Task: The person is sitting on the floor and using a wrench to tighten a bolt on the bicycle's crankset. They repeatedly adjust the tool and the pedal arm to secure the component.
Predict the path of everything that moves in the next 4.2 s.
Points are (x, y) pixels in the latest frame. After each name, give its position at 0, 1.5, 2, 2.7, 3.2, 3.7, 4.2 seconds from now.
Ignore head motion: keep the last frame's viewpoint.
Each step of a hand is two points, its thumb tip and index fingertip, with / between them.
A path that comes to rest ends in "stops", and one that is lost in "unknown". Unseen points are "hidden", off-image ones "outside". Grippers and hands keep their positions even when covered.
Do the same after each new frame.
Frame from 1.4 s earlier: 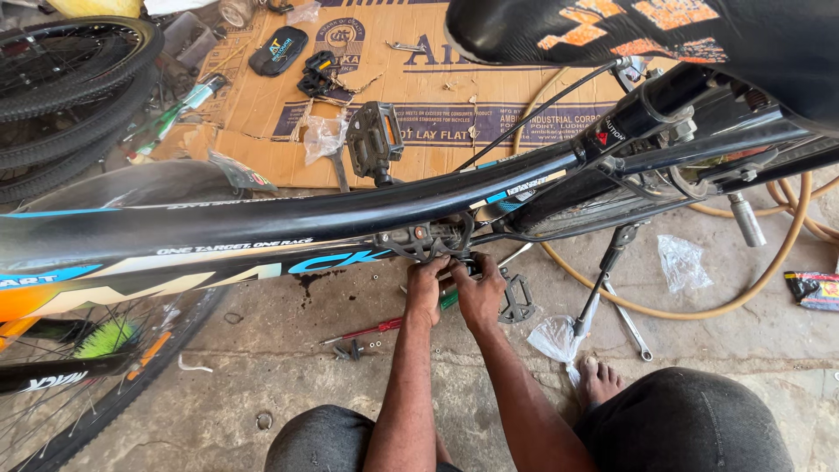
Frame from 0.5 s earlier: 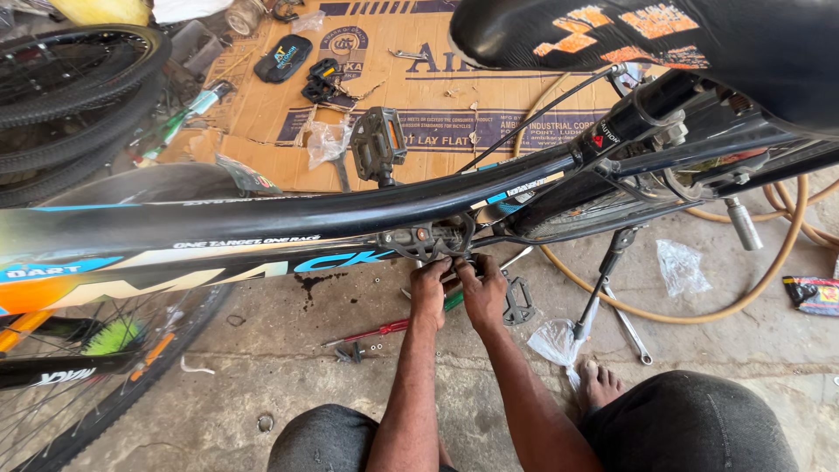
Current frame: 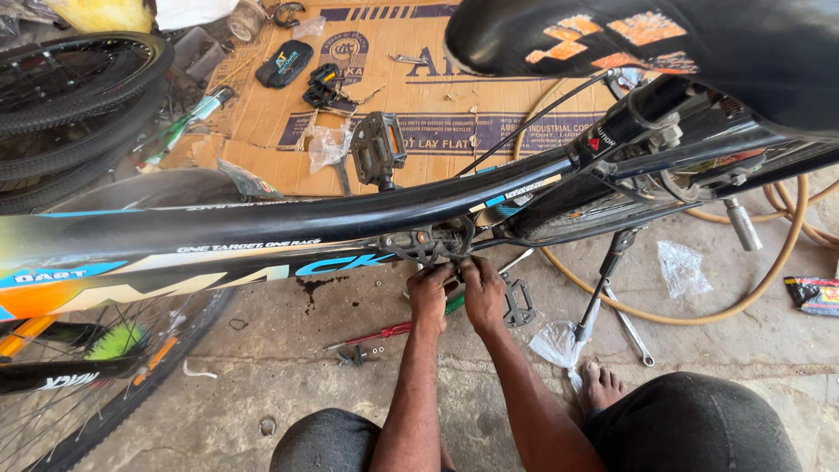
right hand: (468, 264)/(469, 268) (467, 263)/(471, 267) (459, 265)/(471, 263) (457, 266)/(467, 266) (469, 265)/(474, 264) (481, 269)/(481, 267) (480, 277)/(481, 270)

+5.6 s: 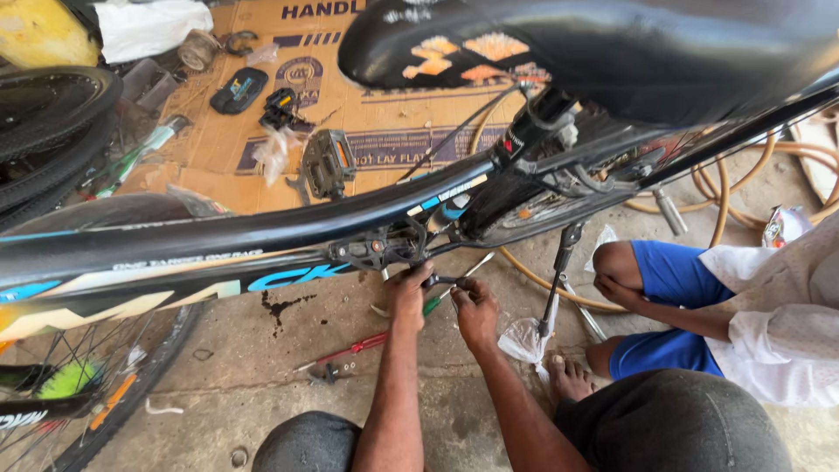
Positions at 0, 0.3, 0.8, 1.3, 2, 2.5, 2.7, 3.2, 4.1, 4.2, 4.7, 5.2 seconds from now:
black crank arm with pedal: (446, 279) (446, 281) (479, 300) stops
left hand: (432, 266)/(428, 271) (432, 270)/(431, 271) (421, 267)/(420, 266) (407, 266)/(421, 270) (405, 268)/(409, 265) (405, 268)/(412, 272) (404, 269)/(411, 271) (406, 268)/(413, 268) (423, 274)/(421, 269) (422, 269)/(420, 267) stops
right hand: (455, 290)/(459, 283) (445, 285)/(447, 275) (432, 277)/(435, 269) (421, 273)/(432, 270) (421, 268)/(427, 267) (416, 273)/(430, 269) (416, 274)/(432, 272) (424, 270)/(428, 278) (423, 281)/(436, 268) (422, 285)/(435, 269) (441, 274)/(437, 270) (435, 279)/(435, 268)

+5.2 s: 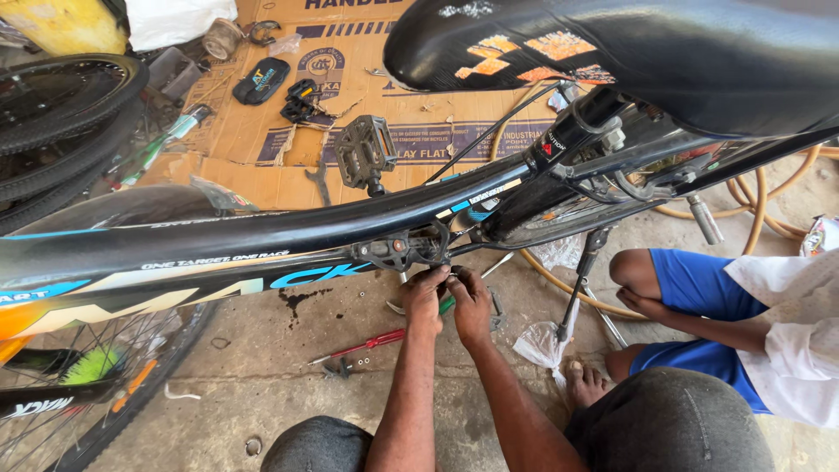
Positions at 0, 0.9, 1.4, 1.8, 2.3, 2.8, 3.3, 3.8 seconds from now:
black crank arm with pedal: (494, 304) (449, 304) (440, 317) (437, 317) (435, 317) (435, 293) (419, 299) (420, 298)
left hand: (445, 269)/(442, 267) (447, 269)/(447, 271) (439, 268)/(447, 268) (424, 274)/(439, 274) (420, 277)/(442, 279) (432, 283)/(423, 298) (426, 324)/(399, 298) (415, 315)/(402, 298)
right hand: (455, 281)/(455, 270) (447, 304)/(452, 287) (453, 276)/(449, 268) (442, 277)/(449, 273) (447, 273)/(445, 274) (454, 269)/(443, 273) (446, 271)/(450, 268) (456, 271)/(439, 276)

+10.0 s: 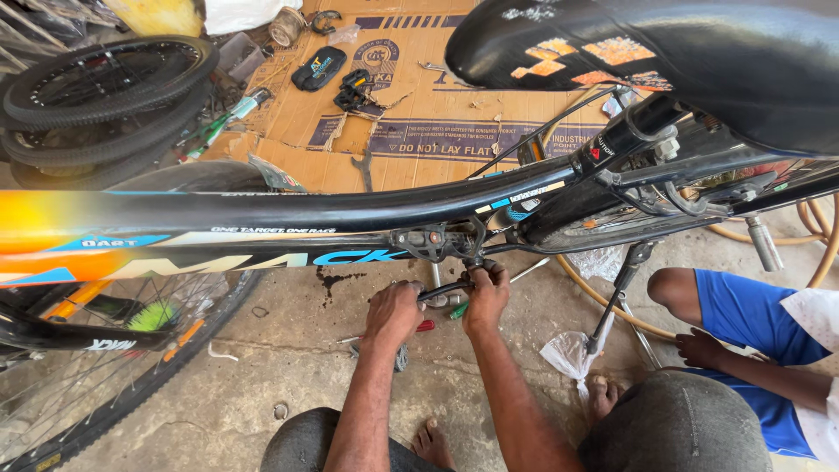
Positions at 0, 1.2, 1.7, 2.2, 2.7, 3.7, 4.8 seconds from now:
right hand: (478, 268)/(483, 263) (482, 269)/(475, 268) (476, 268)/(486, 267) (486, 264)/(470, 267) (475, 267)/(473, 267) (487, 267)/(465, 270) (492, 269)/(475, 267)

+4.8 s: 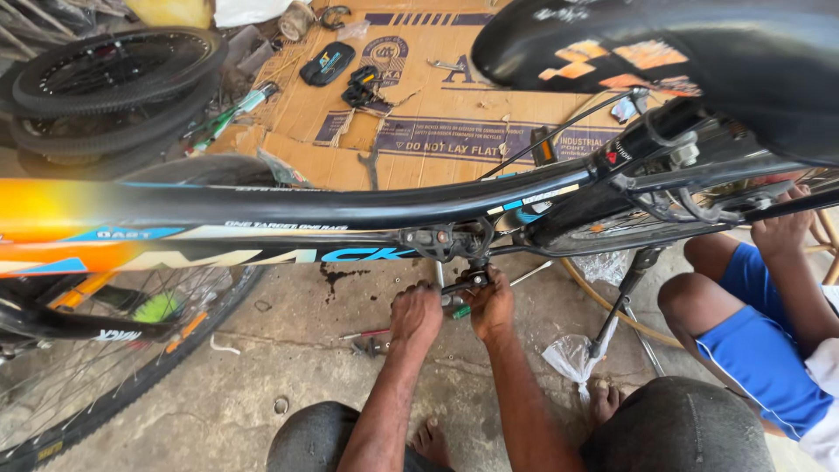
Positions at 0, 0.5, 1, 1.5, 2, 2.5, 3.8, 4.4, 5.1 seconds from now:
black crank arm with pedal: (456, 287) (455, 289) (451, 288) (451, 288) (451, 286) (453, 286) (459, 282) (464, 268) (458, 285)
left hand: (431, 296)/(433, 295) (428, 298)/(431, 293) (425, 299)/(429, 288) (427, 306)/(434, 290) (427, 306)/(431, 294) (445, 299)/(433, 277) (449, 295)/(447, 285) (452, 280)/(453, 267) (446, 291)/(450, 273)
right hand: (494, 269)/(477, 267) (489, 270)/(475, 270) (487, 269)/(478, 270) (481, 267)/(474, 269) (497, 263)/(476, 262) (492, 264)/(470, 264) (486, 264)/(469, 267) (496, 250)/(481, 249) (483, 263)/(477, 260)

